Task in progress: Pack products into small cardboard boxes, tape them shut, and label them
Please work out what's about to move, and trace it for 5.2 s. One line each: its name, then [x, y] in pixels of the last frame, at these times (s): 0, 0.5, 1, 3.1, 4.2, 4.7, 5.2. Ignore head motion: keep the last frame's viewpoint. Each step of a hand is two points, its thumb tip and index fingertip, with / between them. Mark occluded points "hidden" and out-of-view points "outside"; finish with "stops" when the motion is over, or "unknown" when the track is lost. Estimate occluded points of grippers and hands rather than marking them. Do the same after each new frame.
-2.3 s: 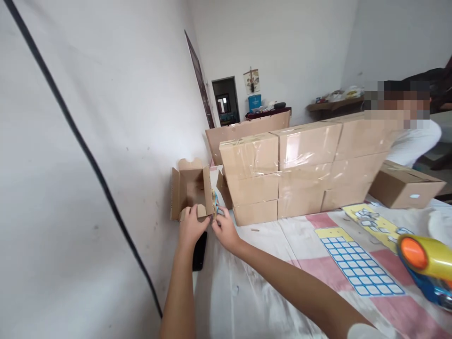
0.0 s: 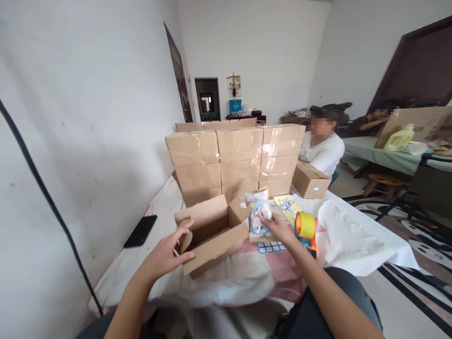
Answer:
small cardboard box: [212, 234] [220, 233] [219, 233] [237, 238] hidden hidden [228, 234]
printed product packet: [259, 215] [294, 193] [215, 239] hidden hidden hidden hidden
orange and blue tape dispenser with yellow roll: [306, 232] [306, 232] [306, 232] [306, 232] [299, 234] [296, 230] [270, 241]
right hand: [261, 218]/[261, 216] [270, 212]/[268, 211] [232, 238]/[229, 243] [253, 236]/[252, 219] [303, 222]/[302, 229] [299, 220]/[300, 220] [278, 231]/[277, 225]

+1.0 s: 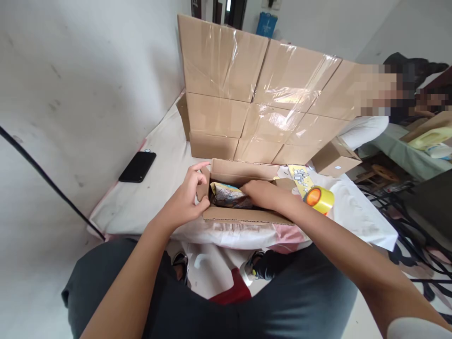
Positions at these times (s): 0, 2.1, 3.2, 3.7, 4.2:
small cardboard box: [244, 193] [260, 202] hidden hidden [262, 200]
orange and blue tape dispenser with yellow roll: [319, 201] [319, 201] [308, 207] [309, 203] [290, 211]
right hand: [249, 198]/[243, 202] [279, 205]/[280, 185] [324, 200]/[318, 205] [323, 198]/[322, 197] [315, 208]/[307, 199]

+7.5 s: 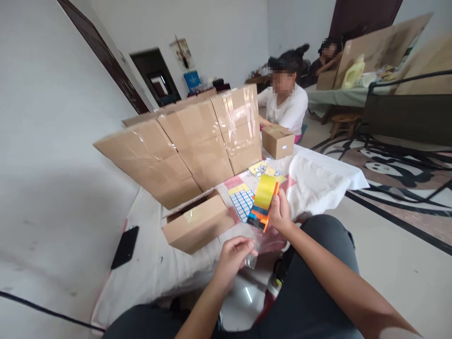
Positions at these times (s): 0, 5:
left hand: [254, 241]/[253, 245] [257, 258]/[258, 264]
right hand: [274, 196]/[267, 197] [266, 178]/[256, 184]

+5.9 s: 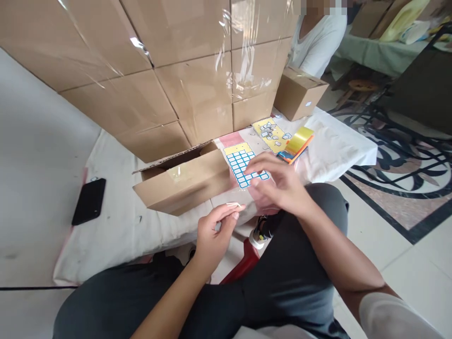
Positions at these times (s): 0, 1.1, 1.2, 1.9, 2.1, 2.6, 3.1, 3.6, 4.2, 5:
small cardboard box: [185, 179] [175, 185] [176, 182] [177, 180] [176, 181] [177, 181] [177, 180] [178, 178] [182, 176] [184, 176]
strip of clear tape: [244, 202] [152, 204] [146, 186] [171, 173] [172, 173] [175, 173] [175, 171] [175, 172] [189, 169] [193, 166]
left hand: [237, 215]/[239, 206] [144, 190]/[133, 162] [148, 190]/[151, 168] [159, 196]/[161, 179] [159, 197]/[161, 179] [158, 195]/[160, 179] [168, 195]/[167, 181] [180, 196]/[183, 185] [187, 195]/[188, 178] [203, 189]/[208, 180]
right hand: [249, 180]/[246, 179] [136, 187]/[155, 186] [131, 173]/[152, 170] [179, 175]/[171, 162] [181, 176]/[173, 163] [183, 175]/[175, 163] [180, 175]/[174, 165] [179, 173]/[174, 160] [196, 161]/[196, 147] [194, 164]/[197, 151]

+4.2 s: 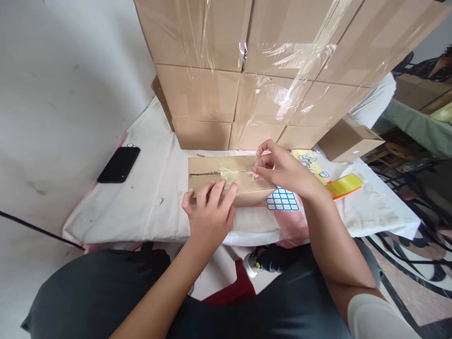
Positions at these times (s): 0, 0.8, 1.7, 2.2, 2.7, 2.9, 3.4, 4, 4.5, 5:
left hand: [228, 200]/[236, 184] [242, 200]/[252, 192] [243, 202]/[253, 192] [241, 202]/[252, 192] [242, 201]/[253, 186] [241, 201]/[254, 186] [242, 200]/[254, 187] [242, 202]/[253, 192] stops
right hand: [254, 172]/[260, 158] [249, 173]/[257, 162] [250, 162]/[253, 158] [251, 162]/[254, 157] [252, 158]/[257, 143] [254, 157]/[257, 143] [254, 158]/[260, 142] [256, 160]/[259, 150] [257, 162]/[258, 150] [260, 164]/[258, 147]

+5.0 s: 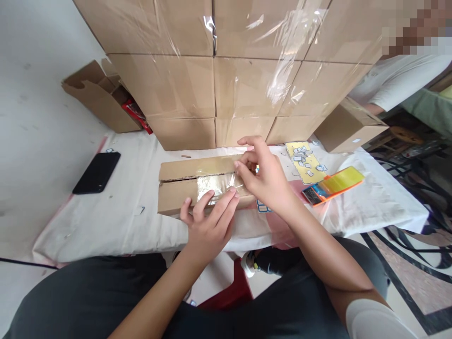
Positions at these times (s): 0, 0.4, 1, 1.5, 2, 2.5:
strip of clear tape: [221, 185] [221, 180] stops
left hand: [227, 211]/[237, 196] [229, 212]/[238, 194] [212, 195]/[208, 176] [211, 197]/[207, 177] stops
right hand: [239, 165]/[234, 145] [233, 161]/[232, 158] [231, 158]/[230, 153] [234, 158]/[228, 151] [236, 158]/[228, 143] [230, 182]/[241, 150]

